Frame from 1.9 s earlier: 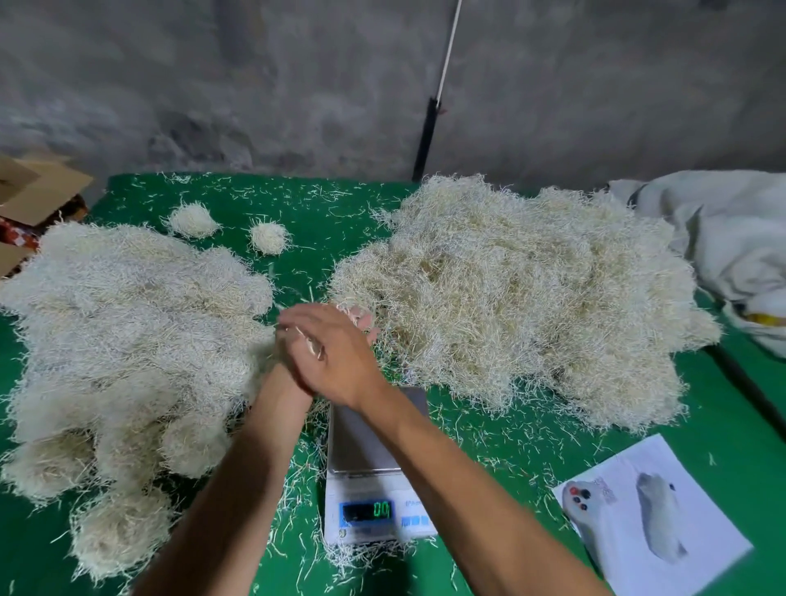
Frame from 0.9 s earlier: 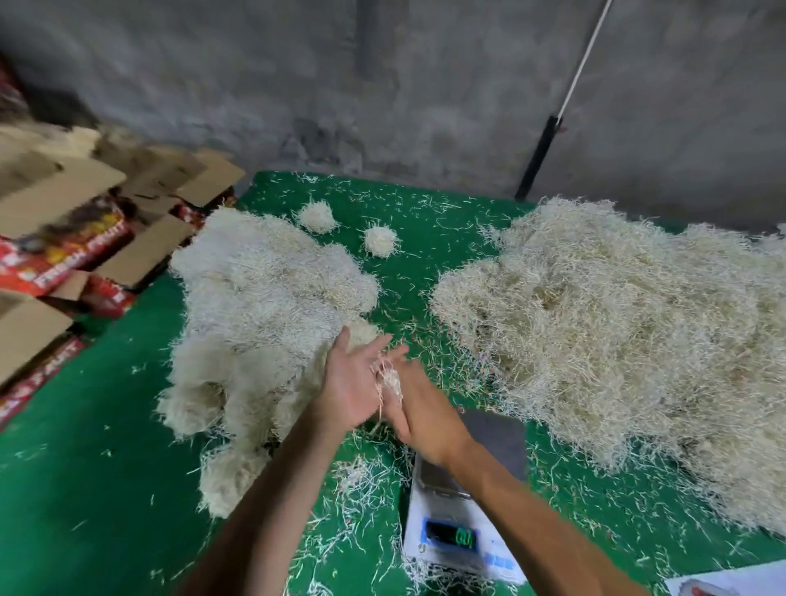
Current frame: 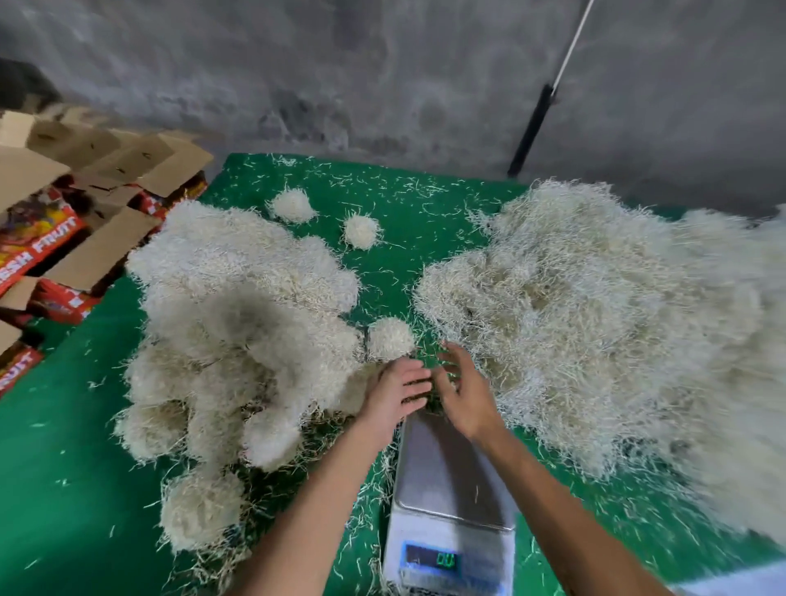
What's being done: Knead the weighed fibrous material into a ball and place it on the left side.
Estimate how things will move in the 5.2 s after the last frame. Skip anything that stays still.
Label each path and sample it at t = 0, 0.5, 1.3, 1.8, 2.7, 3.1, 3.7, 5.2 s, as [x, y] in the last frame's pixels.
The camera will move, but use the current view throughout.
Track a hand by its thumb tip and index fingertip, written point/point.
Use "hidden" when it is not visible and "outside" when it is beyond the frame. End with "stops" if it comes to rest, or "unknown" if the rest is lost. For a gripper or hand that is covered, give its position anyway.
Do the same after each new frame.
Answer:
ball of pale shredded fiber: [391, 339] [391, 339] [391, 339] [391, 339] [391, 339] [391, 339] [391, 339] [238, 292]
clump of pale shredded fiber: hidden hidden [505, 312] [626, 170] outside [508, 298] [443, 448] [450, 453]
left hand: [413, 362]/[425, 366] [481, 339]/[485, 336] [503, 289]/[498, 296] [683, 150]/[650, 147] outside [493, 337]/[497, 328] [391, 430]/[405, 416] [223, 314]/[203, 290]
right hand: [436, 367]/[445, 343] [484, 363]/[492, 319] [512, 321]/[526, 294] [601, 214]/[611, 203] [723, 76]/[628, 115] [545, 291]/[530, 299] [475, 444]/[489, 429] [262, 285]/[264, 263]

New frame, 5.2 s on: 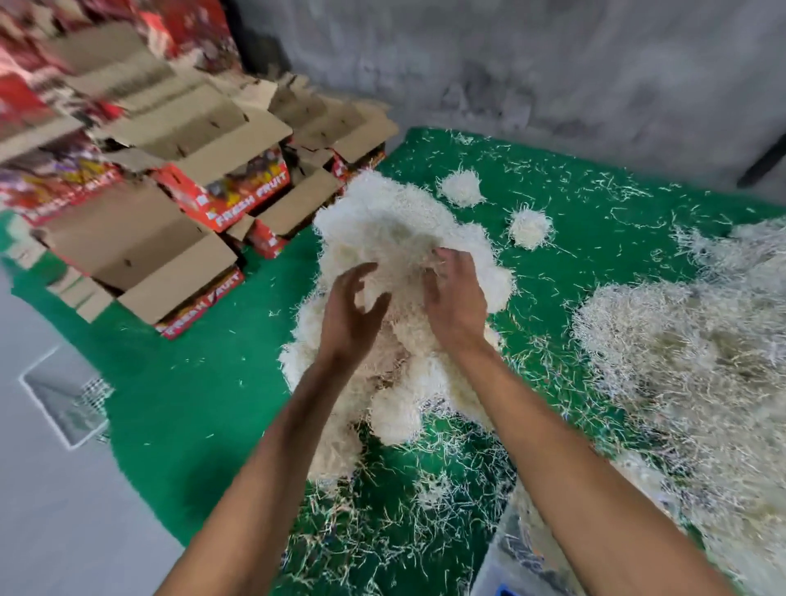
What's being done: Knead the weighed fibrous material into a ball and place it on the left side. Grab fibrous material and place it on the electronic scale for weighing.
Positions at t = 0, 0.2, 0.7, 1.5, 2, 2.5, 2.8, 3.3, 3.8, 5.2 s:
ball of pale shredded fiber: [403, 273] [391, 271] [457, 273] hidden hidden hidden hidden hidden hidden hidden
clump of pale shredded fiber: [577, 516] [577, 516] [577, 516] [577, 516] [577, 516] [595, 470] [611, 420] [575, 381] [609, 387] [598, 500]
left hand: [387, 293]/[375, 265] [376, 312]/[371, 295] [457, 354]/[456, 350] [592, 507]/[574, 462] [586, 512]/[528, 443] [641, 472]/[543, 434] [658, 418]/[561, 373] [611, 361]/[603, 374] [626, 368]/[628, 395] [575, 520]/[574, 423]
right hand: [427, 272]/[433, 250] [419, 308]/[426, 281] [481, 322]/[498, 295] [641, 535]/[675, 503] [688, 557]/[704, 533] [651, 498]/[630, 501] [695, 398]/[695, 429] outside [706, 374]/[685, 382] [598, 524]/[624, 464]

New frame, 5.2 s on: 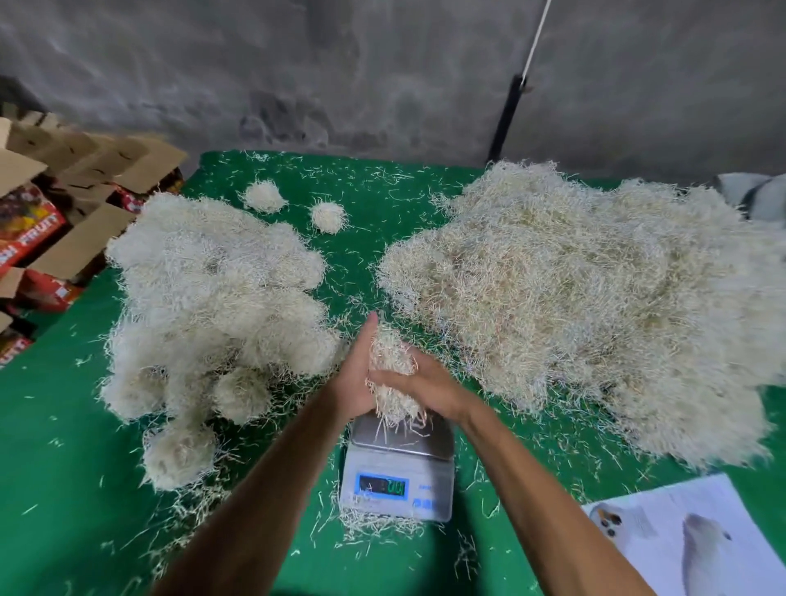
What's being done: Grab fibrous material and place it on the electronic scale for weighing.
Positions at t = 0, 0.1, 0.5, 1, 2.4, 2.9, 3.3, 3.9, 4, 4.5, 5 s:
clump of pale shredded fiber: [394, 375] [393, 381] [408, 400] [407, 403] [403, 392] [410, 399] stops
small pinch of fiber strands: hidden hidden hidden hidden hidden hidden hidden [298, 475] [301, 444] [410, 390] hidden
left hand: [380, 392]/[367, 331] [385, 398]/[366, 340] [393, 387]/[381, 383] [366, 394]/[366, 380] [393, 387]/[385, 374] [369, 376]/[360, 378] [349, 384]/[351, 382] [298, 480]/[309, 469] [309, 447]/[310, 426] [422, 394]/[421, 375] [381, 402]/[374, 377]
right hand: [373, 372]/[401, 343] [374, 391]/[405, 354] [413, 377]/[424, 411] [453, 391]/[453, 431] [418, 364]/[422, 371] [458, 374]/[452, 390] [457, 389]/[455, 399] [461, 403]/[456, 404] [464, 400]/[458, 402] [472, 415]/[462, 414] [476, 422]/[467, 420]

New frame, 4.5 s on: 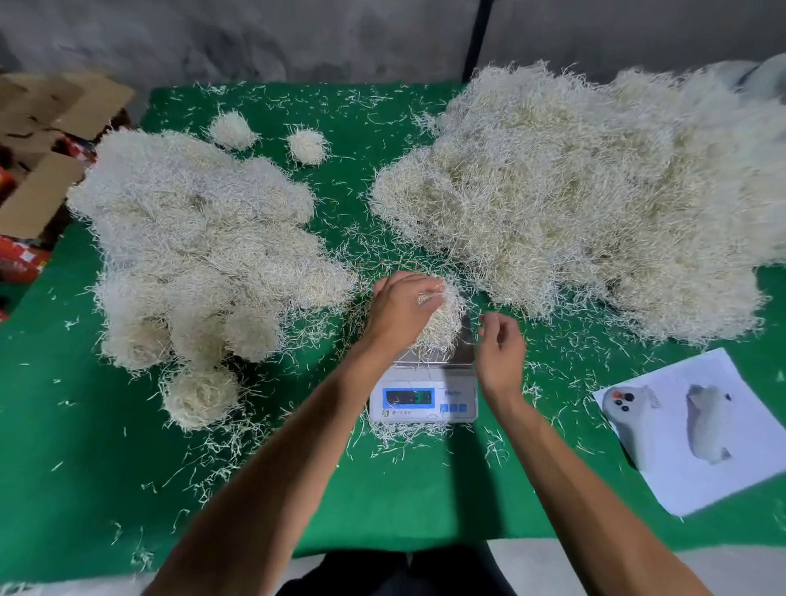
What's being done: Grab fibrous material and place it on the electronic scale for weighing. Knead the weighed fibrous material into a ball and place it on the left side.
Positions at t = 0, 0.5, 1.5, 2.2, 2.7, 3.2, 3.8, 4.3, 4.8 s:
clump of pale shredded fiber: [432, 317] [432, 317] [427, 316] [387, 226] [325, 232] [264, 223] [192, 123] [179, 144] hidden
left hand: [443, 300]/[439, 283] [404, 312]/[391, 292] [417, 282]/[384, 270] [385, 230]/[394, 233] unknown
right hand: [493, 317]/[482, 319] [496, 323]/[486, 324] [457, 281]/[477, 272] [400, 202]/[392, 213] [317, 189]/[305, 189] [252, 214]/[248, 210] [198, 111]/[205, 99] [189, 123]/[193, 141] [361, 162]/[363, 158]

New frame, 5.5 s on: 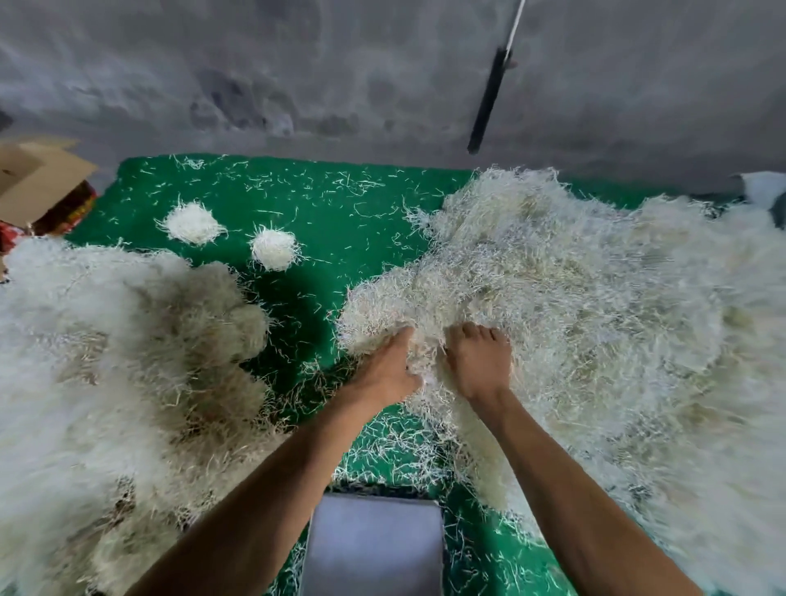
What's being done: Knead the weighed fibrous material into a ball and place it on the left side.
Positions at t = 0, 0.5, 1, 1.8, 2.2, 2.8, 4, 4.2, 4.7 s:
clump of pale shredded fiber: [427, 354] [507, 178] [487, 261] [509, 223] [428, 160] [394, 184] [332, 204] [366, 171] [412, 280]
left hand: [420, 381]/[412, 322] [462, 205]/[484, 176] [457, 257]/[497, 192] [494, 221]/[469, 190] [416, 98]/[360, 109] [360, 159]/[360, 166] [277, 187]/[286, 219] [319, 148]/[318, 182] [422, 262]/[395, 234]
right hand: [444, 345]/[452, 334] [509, 186]/[517, 161] [524, 268]/[510, 251] [529, 266]/[523, 248] [499, 265]/[503, 271] [526, 276]/[535, 263] [537, 306]/[532, 309] [512, 276]/[538, 250] [488, 259]/[486, 264]

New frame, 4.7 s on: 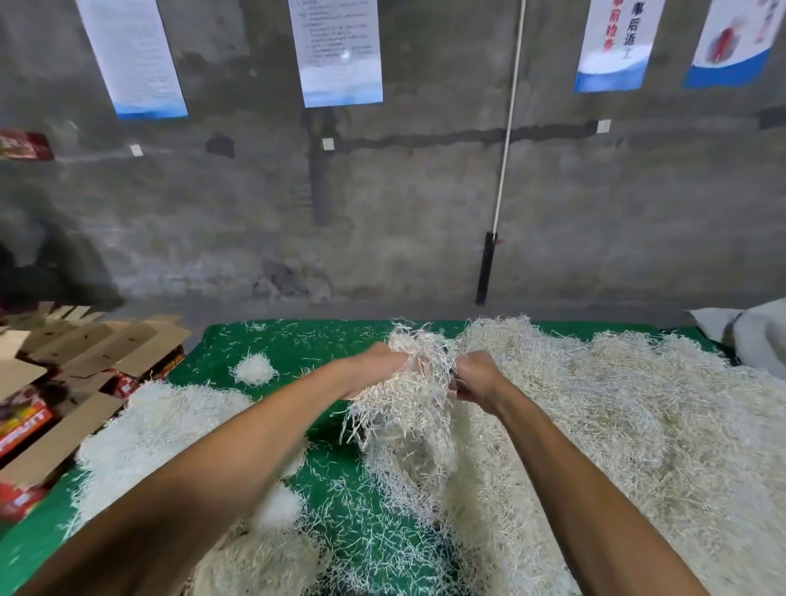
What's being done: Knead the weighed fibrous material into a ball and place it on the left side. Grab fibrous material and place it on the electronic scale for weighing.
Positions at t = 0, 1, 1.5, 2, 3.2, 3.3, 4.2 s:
clump of pale shredded fiber: [408, 387] [391, 412] [378, 476] [324, 555] outside outside outside
left hand: [410, 373]/[397, 360] [392, 394]/[383, 390] [348, 488]/[367, 504] [323, 561]/[337, 563] outside outside outside
right hand: [456, 373]/[452, 375] [447, 388]/[440, 378] [382, 466]/[415, 441] [327, 557]/[338, 529] outside outside outside

